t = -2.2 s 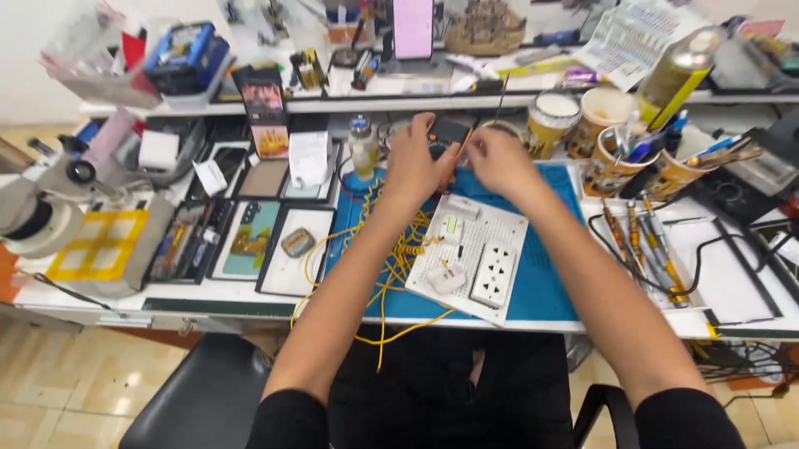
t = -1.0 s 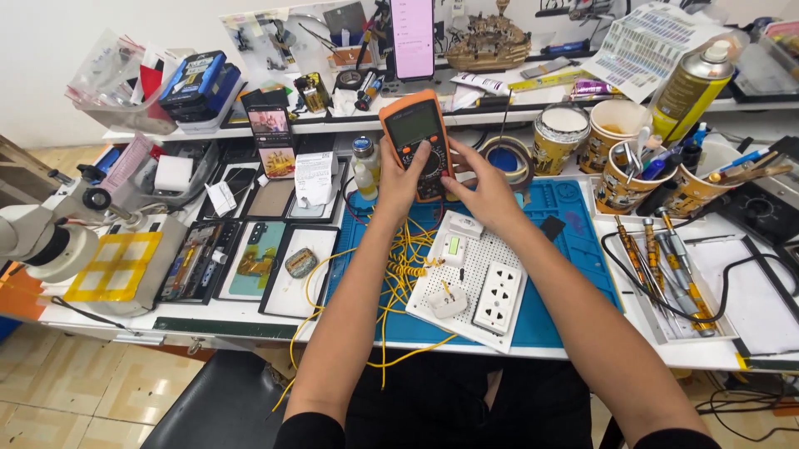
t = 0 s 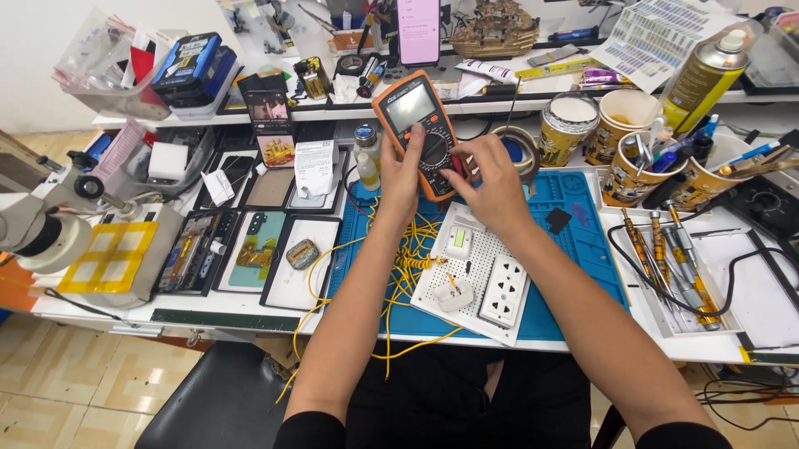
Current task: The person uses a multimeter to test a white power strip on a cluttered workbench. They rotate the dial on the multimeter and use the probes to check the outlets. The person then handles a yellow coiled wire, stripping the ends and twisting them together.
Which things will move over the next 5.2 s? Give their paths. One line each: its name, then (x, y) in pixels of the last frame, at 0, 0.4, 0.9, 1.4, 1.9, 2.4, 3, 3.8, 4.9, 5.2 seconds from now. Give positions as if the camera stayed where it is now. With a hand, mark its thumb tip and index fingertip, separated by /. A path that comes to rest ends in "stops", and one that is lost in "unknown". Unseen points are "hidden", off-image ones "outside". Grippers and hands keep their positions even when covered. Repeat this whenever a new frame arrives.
orange digital multimeter: (423, 133) (441, 148) (443, 142) (432, 144) (442, 150) (442, 149) (441, 146) (436, 146) (435, 147) (428, 144)
left hand: (419, 122)/(395, 110) (407, 135)/(421, 119) (426, 133)/(416, 111) (400, 133)/(405, 115) (416, 133)/(419, 116) (413, 131)/(416, 114) (412, 142)/(424, 119) (412, 128)/(413, 116) (409, 132)/(410, 118) (397, 130)/(395, 115)
right hand: (445, 170)/(453, 149) (450, 162)/(449, 156) (452, 166)/(456, 167) (443, 168)/(444, 159) (457, 164)/(447, 166) (445, 168)/(445, 155) (448, 167)/(471, 164) (441, 172)/(450, 160) (444, 176)/(445, 148) (454, 171)/(454, 154)

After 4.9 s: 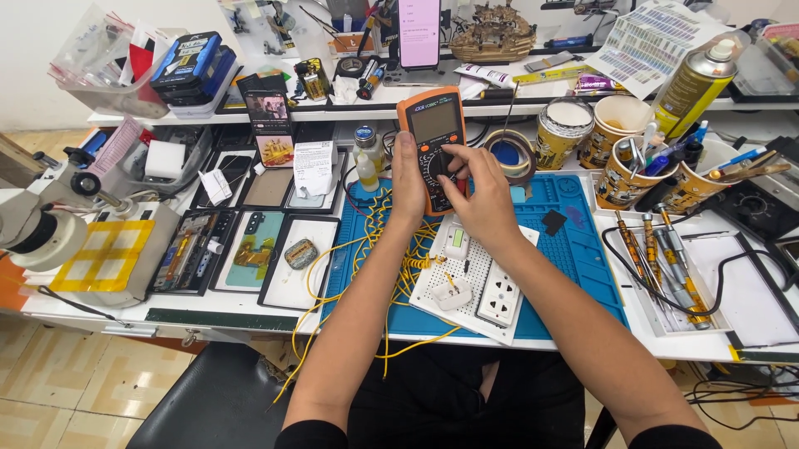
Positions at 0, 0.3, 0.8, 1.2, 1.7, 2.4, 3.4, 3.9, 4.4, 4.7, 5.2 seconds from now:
left hand: (411, 133)/(410, 120) (399, 131)/(396, 117) (393, 132)/(398, 118) (392, 131)/(394, 120) (399, 133)/(400, 122) (398, 128)/(402, 115) (385, 134)/(406, 126) (389, 133)/(411, 125) (389, 134)/(412, 123) (393, 132)/(421, 122) (428, 130)/(430, 120)
right hand: (444, 178)/(445, 150) (455, 172)/(455, 156) (469, 260)/(454, 250) (472, 253)/(457, 244) (465, 247)/(455, 243) (491, 258)/(462, 259) (430, 48)/(448, 59) (430, 47)/(451, 57) (447, 30)/(457, 56) (465, 122)/(466, 110) (456, 180)/(466, 143)

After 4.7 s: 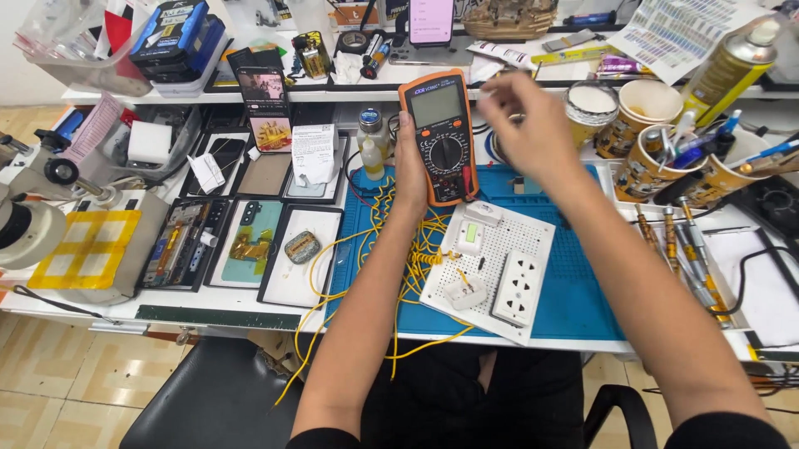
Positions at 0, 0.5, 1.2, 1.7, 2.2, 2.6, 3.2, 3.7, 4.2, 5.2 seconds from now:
orange digital multimeter: (441, 137) (461, 140) (485, 118) (475, 120) (474, 124) (456, 136) (464, 140) stops
left hand: (403, 114)/(432, 104) (444, 113)/(442, 102) (480, 144)/(462, 156) (464, 141)/(475, 166) (405, 108)/(446, 97) (417, 105)/(463, 117) (429, 109)/(472, 121) (430, 110)/(474, 117) (430, 119)/(473, 119) (423, 126)/(470, 128)
right hand: (482, 105)/(483, 91) (470, 168)/(480, 127) (468, 163)/(500, 119) (462, 171)/(500, 119) (479, 162)/(488, 116) (475, 163)/(473, 132) (476, 157)/(466, 158) (472, 161)/(467, 150) (473, 160)/(490, 161) (469, 160)/(492, 168)

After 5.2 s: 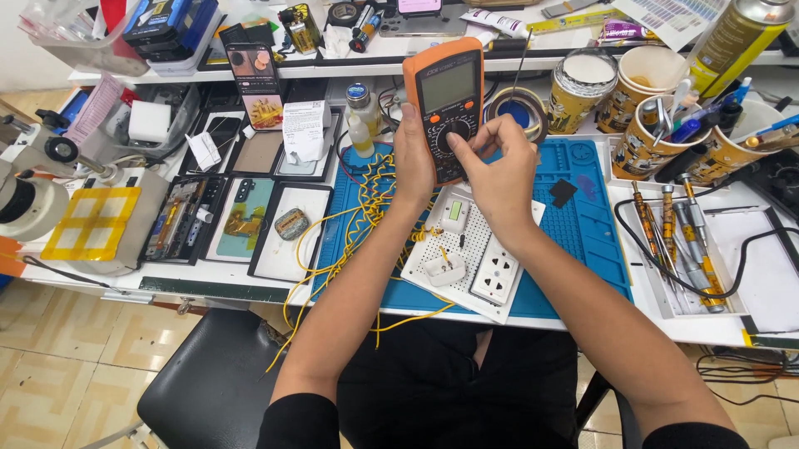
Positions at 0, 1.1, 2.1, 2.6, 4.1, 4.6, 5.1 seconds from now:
orange digital multimeter: (448, 110) (397, 93) (420, 96) (484, 88) (451, 143) stops
left hand: (401, 101)/(453, 103) (349, 88)/(381, 66) (376, 89)/(413, 71) (446, 102)/(427, 66) (419, 98)/(410, 134) (422, 98)/(429, 131) (422, 95)/(429, 129)
right hand: (452, 137)/(476, 145) (450, 210)/(458, 177) (445, 176)/(477, 151) (461, 144)/(510, 77) (458, 234)/(464, 235) (457, 242)/(458, 243) (454, 243)/(455, 243)

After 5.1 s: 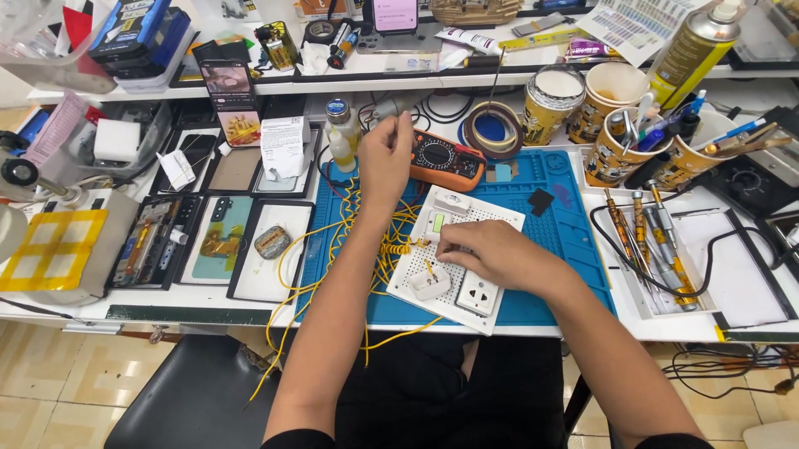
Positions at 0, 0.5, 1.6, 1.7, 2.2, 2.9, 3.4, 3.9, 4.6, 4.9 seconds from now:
left hand: (404, 113)/(412, 145) (424, 128)/(424, 151) (427, 127)/(427, 152) (423, 123)/(426, 153) (417, 115)/(419, 131) (445, 332)/(433, 281) (428, 301)/(421, 281) (429, 286)/(415, 258) (439, 299)/(416, 275) (450, 317)/(416, 274)
right hand: (442, 257)/(443, 257) (441, 258)/(448, 255) (440, 249)/(444, 250) (437, 264)/(439, 264) (440, 253)/(434, 254) (447, 276)/(443, 274) (449, 260)/(443, 257) (456, 266)/(450, 263) (455, 261)/(453, 257) (448, 275)/(451, 272)

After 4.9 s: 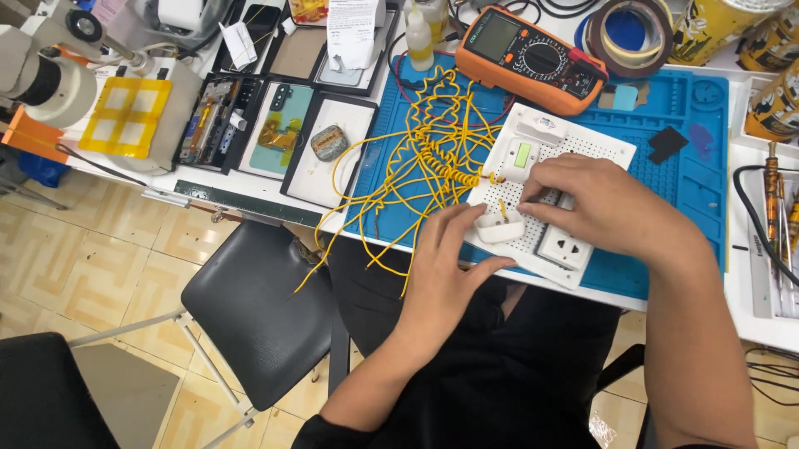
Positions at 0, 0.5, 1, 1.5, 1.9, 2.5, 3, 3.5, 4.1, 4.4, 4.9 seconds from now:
white two-pin plug: (499, 227) (521, 232) stops
yellow coiled wire: (424, 162) (424, 162) (424, 162) (443, 174) (441, 180) (438, 197) (448, 182) (416, 174) (479, 174) (476, 173) (473, 179)
left hand: (511, 262)/(483, 207) (389, 218)/(379, 199) (378, 208)/(387, 193) (446, 164)/(444, 167) (448, 227)/(435, 224) (404, 261)/(374, 249) (453, 99)/(446, 93) (424, 4)/outside (579, 52)/(594, 22) (551, 75)/(576, 59) (555, 85)/(565, 64)
right hand: (520, 214)/(524, 211) (589, 145)/(588, 162) (584, 196)/(581, 162) (586, 195)/(582, 165) (588, 193)/(577, 174) (587, 193)/(576, 171) (588, 191)/(577, 171) (583, 192)/(572, 174) outside/(647, 5) (582, 58)/(575, 55) (597, 62)/(576, 55)

